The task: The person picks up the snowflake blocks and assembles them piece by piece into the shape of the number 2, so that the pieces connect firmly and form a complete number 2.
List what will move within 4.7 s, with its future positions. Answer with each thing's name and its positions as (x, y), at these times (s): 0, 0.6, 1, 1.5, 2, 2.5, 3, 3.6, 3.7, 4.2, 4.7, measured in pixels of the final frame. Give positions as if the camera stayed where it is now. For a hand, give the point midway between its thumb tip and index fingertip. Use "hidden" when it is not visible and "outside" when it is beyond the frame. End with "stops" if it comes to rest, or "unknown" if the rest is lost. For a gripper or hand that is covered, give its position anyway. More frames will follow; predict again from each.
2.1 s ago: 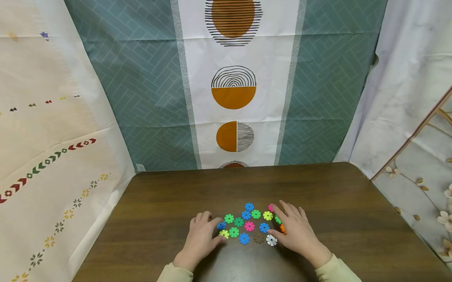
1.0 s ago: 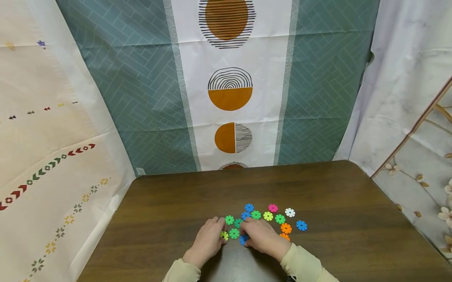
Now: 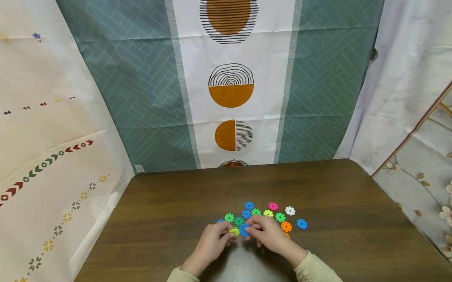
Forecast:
yellow snowflake block: (234, 233) (237, 234) (239, 234) (233, 233) (224, 233) (222, 232) (226, 229) (226, 230) (226, 230) (226, 230) (221, 232)
blue snowflake block: (245, 230) (246, 233) (245, 235) (239, 233) (230, 231) (230, 231) (233, 228) (239, 228) (239, 229) (233, 229) (228, 231)
light green snowflake block: (235, 232) (235, 232) (235, 232) (235, 232) (235, 232) (240, 232) (243, 224) (244, 225) (244, 226) (238, 225) (234, 227)
left hand: (233, 237) (235, 238) (235, 239) (242, 233) (230, 232) (230, 232) (233, 228) (241, 230) (241, 231) (235, 229) (231, 231)
right hand: (243, 231) (243, 235) (243, 234) (239, 232) (231, 231) (238, 235) (244, 227) (245, 228) (245, 228) (239, 225) (229, 218)

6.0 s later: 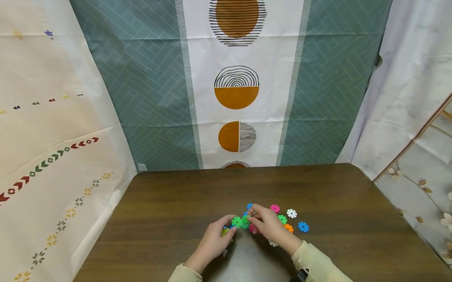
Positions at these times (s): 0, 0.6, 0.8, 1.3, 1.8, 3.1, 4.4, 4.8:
yellow snowflake block: (225, 231) (233, 243) (233, 243) hidden hidden hidden (227, 252) (227, 253)
blue snowflake block: (230, 227) hidden hidden hidden hidden hidden hidden (226, 244)
light green snowflake block: (237, 222) (242, 226) (242, 228) (224, 225) (210, 232) (227, 226) (227, 232) (227, 237)
light green snowflake block: (246, 219) (249, 225) (247, 226) (234, 224) (220, 231) (237, 226) (233, 227) hidden
blue snowflake block: (223, 222) (223, 222) (223, 222) (223, 222) (223, 222) (246, 225) (240, 222) (234, 221)
left hand: (237, 224) (240, 226) (241, 229) (230, 225) (216, 232) (233, 225) (237, 225) (231, 223)
right hand: (246, 219) (249, 227) (248, 229) (237, 223) (221, 224) (243, 225) (242, 219) (240, 225)

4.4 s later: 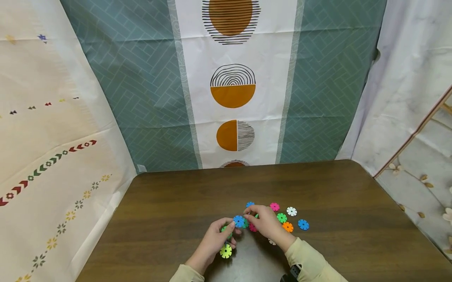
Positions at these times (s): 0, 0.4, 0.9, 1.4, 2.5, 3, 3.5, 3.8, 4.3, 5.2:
yellow snowflake block: (226, 251) (225, 252) (223, 252) (224, 253) (228, 254) (228, 254) (229, 256) (231, 255) (232, 259) (231, 262)
light green snowflake block: (225, 231) (226, 237) (224, 237) (225, 237) (231, 238) (230, 239) (229, 240) (229, 240) (231, 243) hidden
dark green snowflake block: (245, 224) (244, 222) (254, 220) (258, 221) (246, 224) (243, 223) (240, 220) (240, 219) (243, 222) (246, 226)
brown snowflake block: hidden hidden (262, 239) (262, 239) (262, 239) (262, 239) (262, 239) (262, 239) (258, 231) (253, 226)
right hand: (241, 218) (239, 224) (248, 225) (254, 225) (245, 223) (243, 224) (252, 231) (261, 241) (256, 230) (251, 225)

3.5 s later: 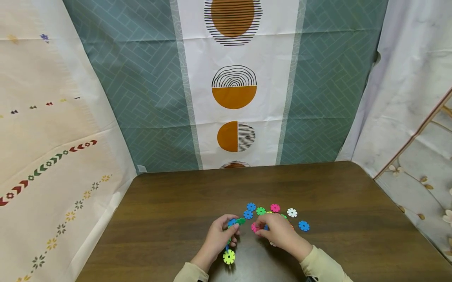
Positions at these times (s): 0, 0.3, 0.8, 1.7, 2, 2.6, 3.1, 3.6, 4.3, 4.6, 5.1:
yellow snowflake block: (230, 257) (231, 256) (233, 260) (232, 264) (232, 264) (237, 265) (239, 268) (242, 265) (245, 269) (245, 273) (243, 272)
blue snowflake block: (228, 248) (229, 248) (230, 251) hidden hidden (234, 256) (234, 260) (235, 258) (238, 261) (238, 266) (236, 265)
light green snowflake block: (230, 241) (230, 241) (232, 244) hidden hidden (232, 246) (229, 251) (229, 251) (232, 254) (231, 258) (229, 257)
blue snowflake block: (232, 223) (233, 223) (235, 225) (238, 228) (239, 229) (239, 230) (231, 232) (232, 234) (232, 238) (232, 239) (232, 242)
dark green snowflake block: (241, 221) (241, 220) (244, 223) (247, 227) (246, 229) (247, 226) (240, 228) (235, 225) (240, 230) hidden hidden
brown snowflake block: (263, 240) (263, 240) (259, 232) (254, 227) (252, 228) (253, 226) (246, 223) (239, 219) (243, 223) hidden hidden
left hand: (237, 222) (238, 221) (241, 224) (243, 229) (244, 230) (241, 222) (240, 227) (235, 220) (240, 222) stops
right hand: (253, 232) (262, 242) (257, 231) (252, 226) (251, 227) (250, 224) (254, 228) (251, 224) (249, 226) (248, 227) (270, 241)

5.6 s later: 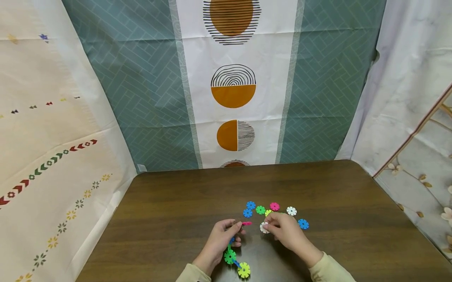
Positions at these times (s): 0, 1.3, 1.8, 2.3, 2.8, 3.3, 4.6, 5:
blue snowflake block: (237, 264) (234, 267) (233, 268) (233, 268) (233, 267) (235, 269) (233, 270) (232, 274)
light green snowflake block: (230, 256) (227, 260) (226, 262) (226, 262) (226, 262) (227, 264) (226, 265) (224, 268)
light green snowflake block: (230, 248) (226, 251) (224, 253) (224, 252) (223, 252) (225, 254) (222, 256) (221, 258)
blue snowflake block: (232, 240) hidden (225, 246) (226, 246) (225, 245) (226, 247) hidden hidden
pink snowflake block: (246, 224) (243, 225) hidden hidden hidden hidden (232, 225) (232, 228)
white snowflake block: (265, 227) (250, 225) (246, 224) (245, 224) (244, 223) (247, 225) (240, 221) (240, 224)
blue snowflake block: (248, 213) (248, 213) (248, 213) (252, 218) (255, 219) (255, 223) (247, 218) (247, 221)
right hand: (262, 228) (247, 220) (245, 214) (250, 220) (256, 221) (256, 225) (250, 215) (248, 207)

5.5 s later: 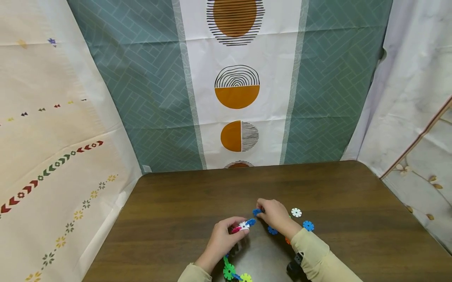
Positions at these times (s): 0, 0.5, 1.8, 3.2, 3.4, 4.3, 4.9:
blue snowflake block: (257, 211) (262, 215) (261, 223) (258, 226) (259, 225) (256, 221) (255, 223)
right hand: (255, 214) (259, 216) (258, 223) (256, 224) (257, 224) (264, 215) (264, 216)

